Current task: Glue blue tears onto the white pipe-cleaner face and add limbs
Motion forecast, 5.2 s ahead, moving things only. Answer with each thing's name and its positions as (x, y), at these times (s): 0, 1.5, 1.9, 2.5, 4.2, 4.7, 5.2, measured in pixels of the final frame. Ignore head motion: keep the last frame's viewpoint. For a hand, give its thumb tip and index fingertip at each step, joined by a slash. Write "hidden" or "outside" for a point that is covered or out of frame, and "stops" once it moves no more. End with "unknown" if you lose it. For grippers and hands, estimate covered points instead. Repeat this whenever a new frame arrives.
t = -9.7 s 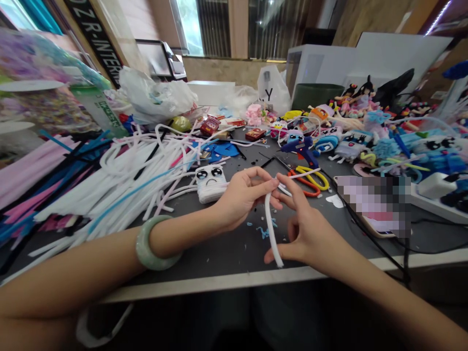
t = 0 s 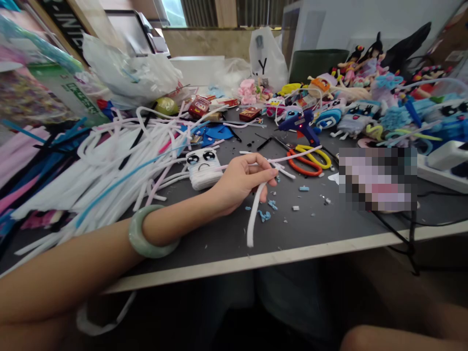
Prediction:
left hand: (281, 172)/(270, 173) (283, 175)/(270, 176) (285, 175)/(271, 175) (284, 175)/(270, 175) (285, 177)/(271, 177) stops

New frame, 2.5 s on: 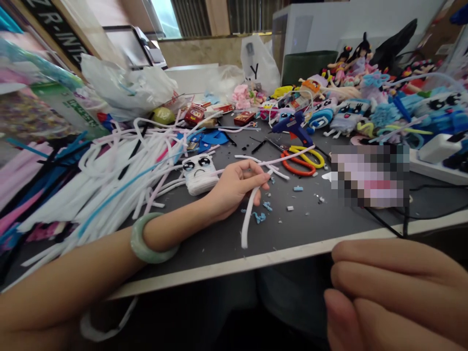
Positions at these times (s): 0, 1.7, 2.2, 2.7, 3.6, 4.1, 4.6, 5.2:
right hand: (321, 280)/(348, 320) (300, 277)/(338, 346) unknown

